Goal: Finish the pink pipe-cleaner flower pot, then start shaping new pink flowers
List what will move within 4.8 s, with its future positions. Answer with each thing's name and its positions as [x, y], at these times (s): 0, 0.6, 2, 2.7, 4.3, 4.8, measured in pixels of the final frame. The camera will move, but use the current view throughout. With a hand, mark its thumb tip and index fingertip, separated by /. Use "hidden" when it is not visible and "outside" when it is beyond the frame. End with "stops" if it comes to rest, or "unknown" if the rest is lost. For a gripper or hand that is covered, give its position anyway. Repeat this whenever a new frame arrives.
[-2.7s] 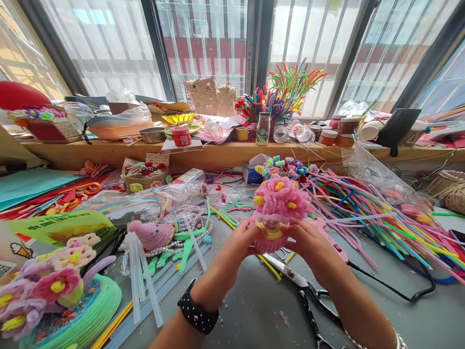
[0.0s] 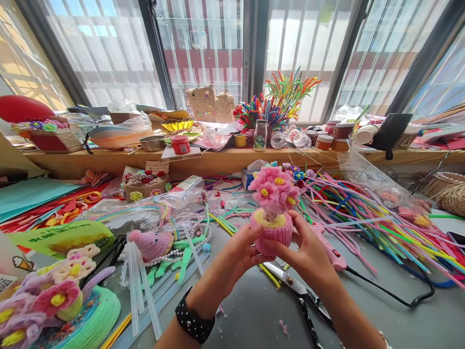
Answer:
pink pipe-cleaner flower pot: [275, 209] [231, 204] [169, 186] [199, 192] [209, 195] [209, 195]
small woven basket of multicolored flowers: [296, 180] [296, 180] [258, 181] [249, 180] stops
bunch of long colorful pipe cleaners: [375, 219] [375, 219] [375, 219] [373, 212] [386, 211] [387, 211]
left hand: [261, 224]/[275, 218] [231, 213]/[236, 208] [181, 199]/[182, 193] [203, 203]/[203, 195] [210, 207]/[208, 198] [211, 206]/[209, 197]
right hand: [265, 242]/[275, 214] [266, 241]/[270, 214] [263, 193]/[268, 188] [309, 196]/[315, 181] [355, 199]/[363, 195] unknown

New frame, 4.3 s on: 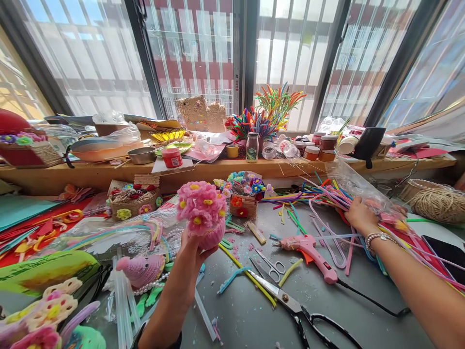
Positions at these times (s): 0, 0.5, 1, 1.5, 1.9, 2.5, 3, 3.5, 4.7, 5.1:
pink pipe-cleaner flower pot: [203, 214] [204, 214] [204, 215] [206, 216] [209, 217] [213, 217] [213, 216] [211, 215] [253, 234] [263, 238]
bunch of long colorful pipe cleaners: [371, 219] [371, 219] [372, 218] [368, 221] [363, 223] [363, 223] [365, 224] [377, 230] [377, 244] [377, 244]
left hand: [205, 228]/[203, 217] [206, 227]/[203, 216] [205, 226]/[203, 216] [205, 226]/[204, 220] [208, 227]/[205, 220] [210, 228]/[208, 221] [210, 229]/[208, 221] [208, 225]/[207, 218] [250, 247]/[247, 230] [253, 247]/[248, 235]

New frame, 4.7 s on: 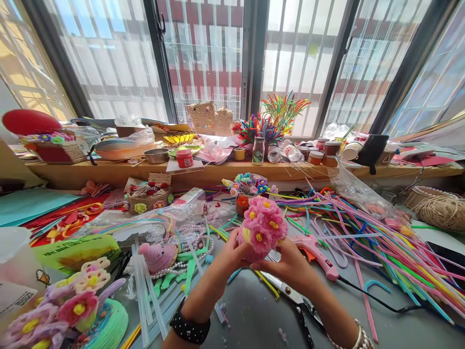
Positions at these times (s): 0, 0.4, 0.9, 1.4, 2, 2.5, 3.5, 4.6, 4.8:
pink pipe-cleaner flower pot: [260, 228] [269, 232] [269, 235] [269, 233] [265, 226] [269, 228] [264, 232] [256, 238] [257, 229]
left hand: [258, 239]/[254, 225] [260, 238]/[255, 230] [264, 243]/[258, 231] [265, 245]/[260, 234] [261, 236]/[269, 235] [259, 236]/[267, 234] [259, 234]/[267, 236] [253, 239]/[261, 244] [255, 235]/[267, 238]
right hand: [253, 263]/[252, 229] [256, 261]/[254, 237] [258, 261]/[256, 239] [258, 264]/[258, 237] [260, 261]/[265, 228] [259, 261]/[267, 230] [256, 268]/[262, 236] [253, 286]/[257, 235] [254, 268]/[267, 231]

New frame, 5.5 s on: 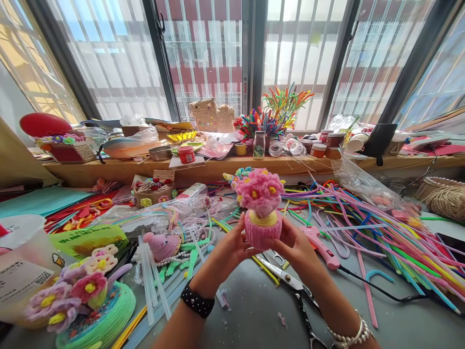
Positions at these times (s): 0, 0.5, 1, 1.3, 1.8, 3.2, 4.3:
pink pipe-cleaner flower pot: [262, 209] [251, 195] [271, 208] [282, 203] [282, 205] [224, 237] [239, 231]
left hand: [246, 216]/[263, 219] [242, 212]/[252, 205] [273, 233]/[259, 219] [267, 227]/[262, 222] [255, 221]/[253, 212] [228, 259]/[232, 242] [243, 224]/[248, 201]
right hand: [265, 239]/[263, 214] [275, 225]/[268, 210] [265, 239]/[269, 213] [283, 223]/[275, 212] [289, 218]/[270, 211] [258, 272]/[250, 266] [260, 268]/[251, 271]

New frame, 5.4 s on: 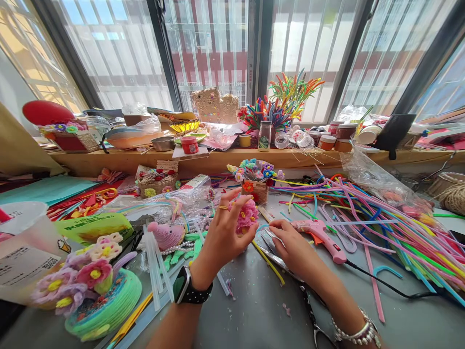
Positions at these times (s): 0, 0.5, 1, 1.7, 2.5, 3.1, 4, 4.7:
pink pipe-cleaner flower pot: [243, 218] [240, 223] [235, 207] [244, 201] [240, 205] [233, 201] [238, 201] [266, 218]
left hand: [254, 222]/[252, 198] [246, 253]/[241, 209] [248, 231]/[246, 216] [266, 222]/[250, 206] [262, 216]/[245, 201] [257, 217]/[237, 200] [255, 220]/[238, 210] [280, 244]/[273, 221]
right hand: [273, 237]/[264, 235] [273, 235]/[267, 233] [262, 245]/[256, 243] [268, 226]/[271, 247] [264, 235]/[269, 251] [265, 252]/[266, 260] [273, 258]/[268, 263] [284, 222]/[282, 218]

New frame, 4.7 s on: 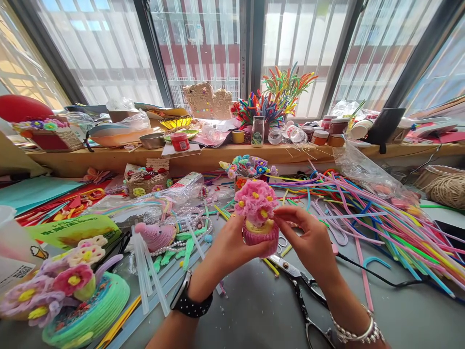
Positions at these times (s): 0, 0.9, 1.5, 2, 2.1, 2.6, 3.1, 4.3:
left hand: [271, 241]/[265, 218] [277, 250]/[272, 218] [269, 247]/[267, 221] [271, 246]/[267, 212] [272, 246]/[268, 214] [268, 243]/[263, 212] [270, 246]/[265, 215] [272, 254]/[271, 220]
right hand: [276, 219]/[274, 215] [281, 215]/[280, 208] [271, 224]/[274, 231] [276, 219]/[281, 215] [276, 219]/[280, 214] [270, 226]/[266, 223] [278, 217]/[277, 214] [280, 219]/[279, 212]

